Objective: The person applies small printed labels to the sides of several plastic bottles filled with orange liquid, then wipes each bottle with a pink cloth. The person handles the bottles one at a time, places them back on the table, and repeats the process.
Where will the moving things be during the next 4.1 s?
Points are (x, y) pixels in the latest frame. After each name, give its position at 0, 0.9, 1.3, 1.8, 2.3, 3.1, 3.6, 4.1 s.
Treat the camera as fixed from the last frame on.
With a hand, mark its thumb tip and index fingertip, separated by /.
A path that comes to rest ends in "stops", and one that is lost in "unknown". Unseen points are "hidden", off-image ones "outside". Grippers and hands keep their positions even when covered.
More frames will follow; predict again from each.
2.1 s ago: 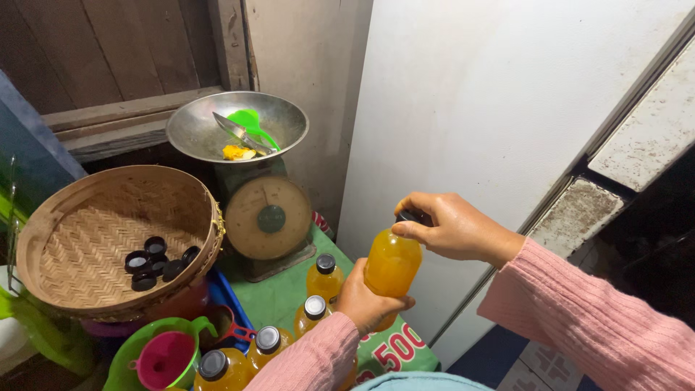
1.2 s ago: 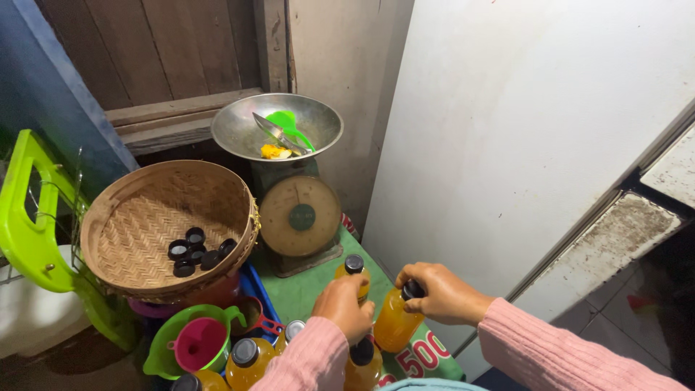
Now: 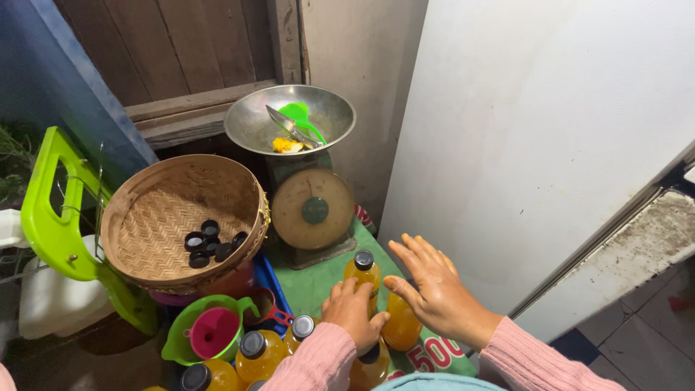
left hand: (385, 319)/(369, 284) (376, 270)/(334, 229) (350, 325)/(297, 283) outside/(249, 380) outside outside outside outside
right hand: (390, 283)/(394, 245) (389, 267)/(390, 212) (366, 307)/(362, 243) outside/(307, 333) outside outside outside outside

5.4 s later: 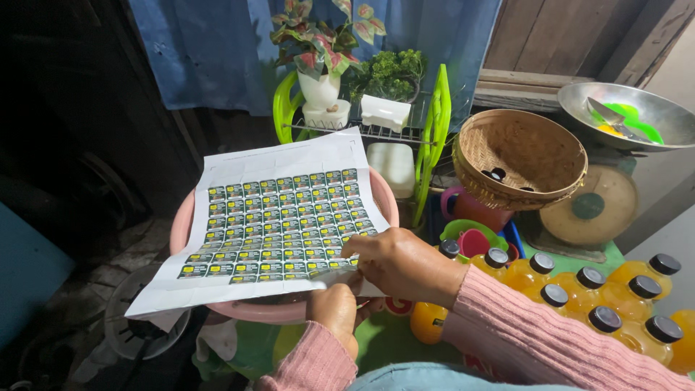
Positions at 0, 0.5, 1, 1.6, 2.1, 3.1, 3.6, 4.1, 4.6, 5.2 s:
small printed label sticker: hidden hidden hidden (358, 251) (373, 243) (365, 200) (378, 204) (409, 217) (550, 243) outside
left hand: (352, 289)/(357, 262) (352, 288)/(357, 265) (353, 287)/(361, 270) (357, 284)/(365, 266) (364, 263)/(377, 290) (339, 186)/(370, 207) (341, 187)/(378, 212) (380, 197)/(394, 225) (488, 240)/(509, 261) outside
right hand: (363, 268)/(348, 257) (366, 268)/(351, 258) (366, 267)/(349, 253) (370, 256)/(359, 242) (386, 234)/(383, 225) (382, 206)/(377, 190) (406, 202)/(398, 204) (425, 220)/(420, 225) (575, 254)/(562, 256) outside

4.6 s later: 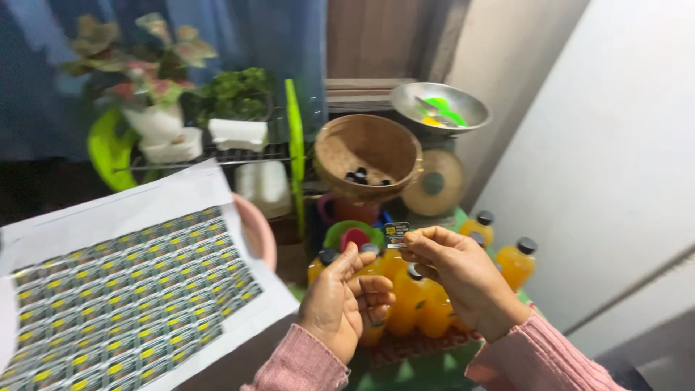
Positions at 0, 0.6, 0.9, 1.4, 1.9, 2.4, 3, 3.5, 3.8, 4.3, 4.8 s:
orange drink bottle with black cap: (515, 266) (515, 266) (515, 266) (515, 266) (519, 275) (537, 259) (571, 201) (564, 196) (554, 203) (525, 225) (500, 235)
small printed label sticker: (396, 234) (589, 289) (603, 293) (581, 236) (525, 221) (546, 199) (606, 96) (596, 117) (582, 129) (547, 161) (527, 175)
left hand: (348, 246)/(371, 258) (522, 302)/(535, 316) (543, 308)/(556, 323) (538, 242)/(541, 252) (510, 219)/(513, 229) (540, 233)/(520, 224) (607, 209)/(569, 173) (548, 155)/(571, 164) (540, 163)/(555, 172) (507, 184)/(517, 199) (501, 193)/(510, 210)
right hand: (415, 238)/(408, 242) (601, 310)/(590, 300) (615, 314)/(602, 303) (574, 260)/(581, 245) (527, 259)/(532, 230) (546, 236)/(552, 202) (598, 132)/(598, 113) (584, 177)/(575, 129) (582, 162)/(558, 142) (544, 183)/(533, 171) (529, 191)/(516, 189)

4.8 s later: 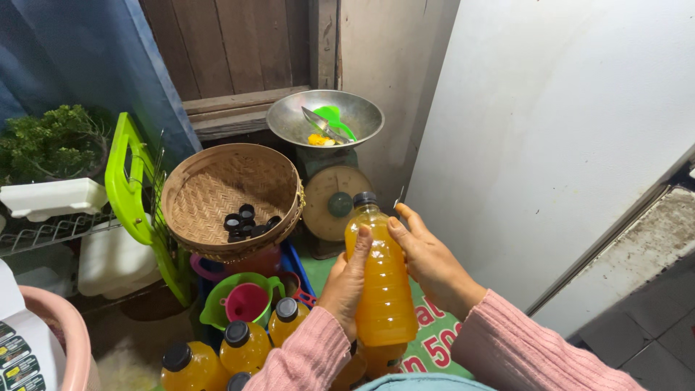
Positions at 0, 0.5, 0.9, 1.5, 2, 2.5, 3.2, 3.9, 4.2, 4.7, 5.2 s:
orange drink bottle with black cap: (378, 274) (374, 283) (401, 273) (460, 283) (480, 277) (468, 289) (463, 301) (470, 299) stops
small printed label sticker: (399, 198) (393, 205) (431, 191) (471, 219) (479, 211) (469, 234) (474, 241) (463, 270) stops
left hand: (360, 231)/(385, 244) (343, 234)/(389, 248) (376, 233)/(391, 250) (443, 242)/(461, 254) (454, 242)/(474, 252) (450, 254)/(451, 262) (447, 270)/(451, 276) (440, 260)/(461, 270) stops
right hand: (395, 222)/(394, 211) (374, 236)/(384, 216) (390, 232)/(426, 204) (463, 248)/(467, 227) (476, 243)/(474, 220) (468, 253)/(464, 239) (488, 239)/(484, 248) (473, 269)/(472, 278) stops

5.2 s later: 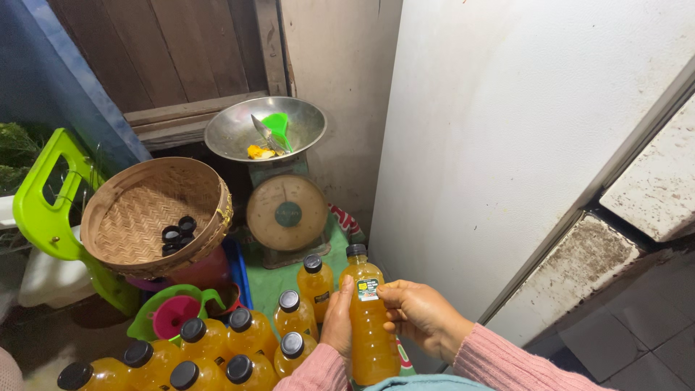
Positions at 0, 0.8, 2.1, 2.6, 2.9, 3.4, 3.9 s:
left hand: (344, 276)/(369, 287) (346, 276)/(364, 288) (360, 278)/(363, 285) (357, 275)/(364, 284) (356, 274)/(373, 284) (365, 275)/(373, 282) (364, 273)/(374, 282)
right hand: (379, 287)/(375, 298) (380, 288)/(376, 297) (381, 286)/(381, 296) (394, 270)/(392, 284) (372, 272)/(385, 270) (384, 274)/(377, 268) (382, 273)/(377, 268)

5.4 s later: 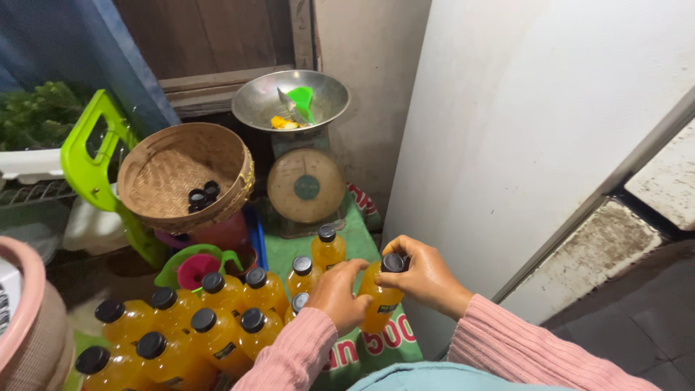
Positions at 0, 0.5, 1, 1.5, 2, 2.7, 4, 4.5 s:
orange drink bottle with black cap: (379, 295) (356, 304) (351, 304) (347, 310) (347, 310) hidden hidden hidden
small printed label sticker: (386, 308) (362, 316) (357, 314) (353, 308) hidden hidden hidden hidden
left hand: (367, 299)/(363, 267) (305, 316)/(309, 296) (300, 320)/(309, 299) (291, 306)/(282, 280) (7, 388)/outside outside outside outside
right hand: (377, 279)/(386, 259) (350, 293)/(357, 274) (344, 298)/(349, 274) (349, 284)/(359, 257) (212, 286)/(224, 260) outside outside outside

